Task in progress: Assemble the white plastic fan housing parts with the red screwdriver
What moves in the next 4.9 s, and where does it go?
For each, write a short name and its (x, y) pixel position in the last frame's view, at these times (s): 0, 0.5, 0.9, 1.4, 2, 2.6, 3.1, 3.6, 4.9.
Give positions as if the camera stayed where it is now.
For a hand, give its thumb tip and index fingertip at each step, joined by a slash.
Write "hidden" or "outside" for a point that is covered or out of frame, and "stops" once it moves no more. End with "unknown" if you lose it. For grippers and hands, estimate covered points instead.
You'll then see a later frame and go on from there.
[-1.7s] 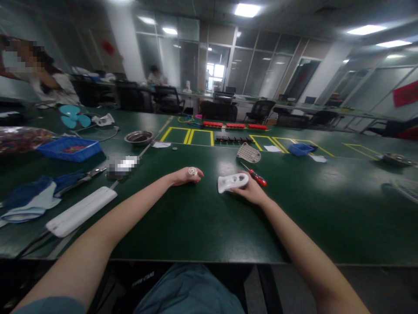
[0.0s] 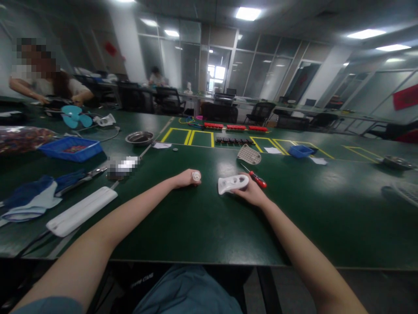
small white plastic cylindrical joint: (196, 176) (197, 177) (197, 178) (197, 177) (197, 178) (198, 178) (197, 178) (198, 178) (208, 201)
left hand: (202, 183)/(200, 180) (203, 184)/(200, 181) (203, 184)/(201, 181) (202, 184)/(201, 181) (203, 184)/(201, 181) (203, 184)/(201, 181) (203, 184)/(200, 181) (203, 184)/(201, 181) (212, 197)/(212, 196)
right hand: (234, 191)/(238, 174) (234, 191)/(238, 174) (237, 186)/(237, 175) (238, 184)/(235, 176) (238, 184)/(235, 176) (241, 181)/(235, 177) (241, 181)/(234, 177) stops

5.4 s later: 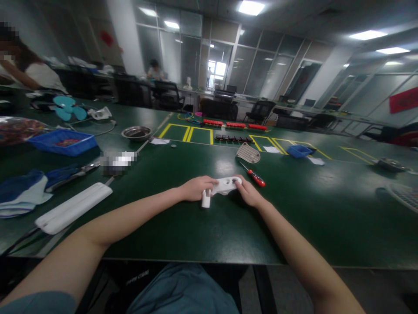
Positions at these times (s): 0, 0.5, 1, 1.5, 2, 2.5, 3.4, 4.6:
small white plastic cylindrical joint: (206, 199) (206, 198) (206, 197) (206, 197) (205, 199) (204, 198) (205, 198) (198, 169)
left hand: (211, 196)/(211, 195) (211, 196)/(211, 193) (211, 196)/(209, 194) (211, 196)/(209, 192) (210, 197)/(209, 195) (210, 197)/(208, 195) (210, 197)/(209, 195) (207, 175)/(202, 177)

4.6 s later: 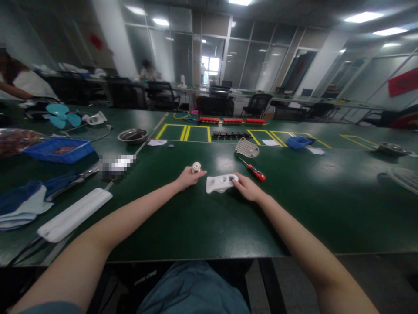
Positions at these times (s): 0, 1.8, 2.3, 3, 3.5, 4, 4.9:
white plastic fan clip housing: (221, 183) (220, 186) (220, 186) (220, 186) (216, 188) stops
small white plastic cylindrical joint: (197, 167) (194, 169) (195, 168) (196, 173) (207, 177) stops
left hand: (206, 172)/(201, 176) (205, 173)/(202, 173) (204, 172)/(202, 173) (206, 175)/(202, 173) (208, 176)/(206, 173) (214, 184)/(212, 177) (215, 188)/(215, 180)

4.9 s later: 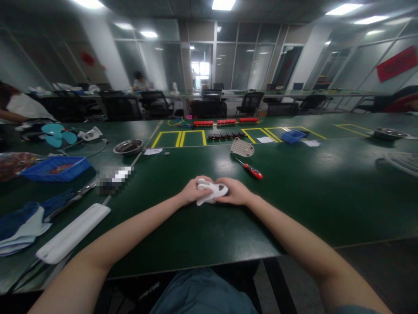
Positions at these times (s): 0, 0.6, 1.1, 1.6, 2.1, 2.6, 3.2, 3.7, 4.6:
white plastic fan clip housing: (213, 193) (213, 192) (213, 193) (213, 193) (213, 193) (214, 193) (214, 192) (200, 173) (186, 173)
small white plastic cylindrical joint: (204, 183) (205, 182) (204, 182) (205, 183) (205, 183) (205, 184) (206, 182) (190, 167) hidden
left hand: (212, 192)/(212, 183) (213, 190)/(212, 182) (213, 190)/(213, 183) (213, 190)/(210, 182) (214, 191)/(213, 184) (214, 192)/(214, 184) (214, 193)/(213, 182) (202, 184)/(198, 167) (184, 167)/(189, 164)
right hand: (217, 200)/(215, 184) (216, 199)/(215, 183) (217, 199)/(215, 183) (217, 199)/(215, 183) (217, 199)/(214, 183) (217, 199)/(214, 183) (216, 197)/(214, 182) (198, 170)/(203, 165) (167, 158)/(163, 151)

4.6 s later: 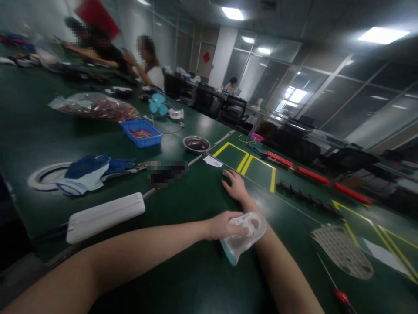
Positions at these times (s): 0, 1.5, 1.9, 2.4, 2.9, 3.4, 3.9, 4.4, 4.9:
white plastic fan clip housing: (244, 236) (242, 229) (247, 221) (253, 224) (260, 241) (259, 246) (246, 217) (251, 220) (254, 225)
small white plastic cylindrical joint: hidden hidden hidden hidden (256, 219) (258, 223) (254, 218) (249, 214) (245, 210)
red and black screwdriver: (341, 297) (341, 297) (341, 297) (341, 297) (341, 297) (341, 297) outside (307, 270) (265, 269)
left hand: (251, 233)/(254, 224) (247, 226)/(252, 219) (245, 220)/(247, 210) (252, 227)/(253, 211) (251, 244)/(262, 230) (254, 248)/(266, 237) (249, 218)/(249, 209) (252, 221)/(253, 211) (252, 228)/(254, 215)
right hand: (224, 181)/(224, 171) (255, 233)/(251, 227) (258, 247)/(255, 241) (266, 253)/(262, 245) (264, 258)/(262, 249) (266, 256)/(269, 264) (328, 298)/(330, 291) outside/(339, 304) outside/(297, 305)

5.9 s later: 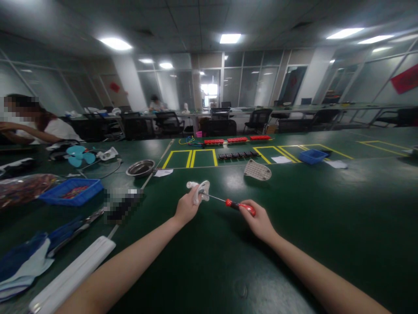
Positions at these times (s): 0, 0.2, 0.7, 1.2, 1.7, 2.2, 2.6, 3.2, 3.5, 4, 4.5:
white plastic fan clip housing: (202, 192) (202, 192) (201, 190) (202, 191) (202, 191) (202, 191) (200, 190) (199, 193) (200, 194) (167, 179) (162, 181)
red and black screwdriver: (236, 206) (236, 204) (231, 211) (232, 212) (231, 214) (233, 212) (232, 213) (230, 214) (230, 215) (228, 218) (229, 213)
left hand: (200, 196)/(201, 186) (201, 196)/(201, 187) (199, 195)/(199, 186) (199, 195)/(200, 186) (199, 196)/(199, 186) (199, 196)/(200, 186) (199, 196)/(199, 185) (198, 197)/(198, 186) (197, 199)/(199, 186) (171, 176)/(168, 173) (168, 172)/(158, 169)
right hand: (241, 207)/(240, 207) (242, 205)/(241, 207) (239, 219)/(237, 203) (237, 221)/(238, 200) (236, 223)/(236, 201) (238, 220)/(239, 199) (236, 223)/(236, 202) (232, 227)/(232, 204) (235, 227)/(230, 210) (235, 230)/(230, 216) (238, 224)/(233, 209)

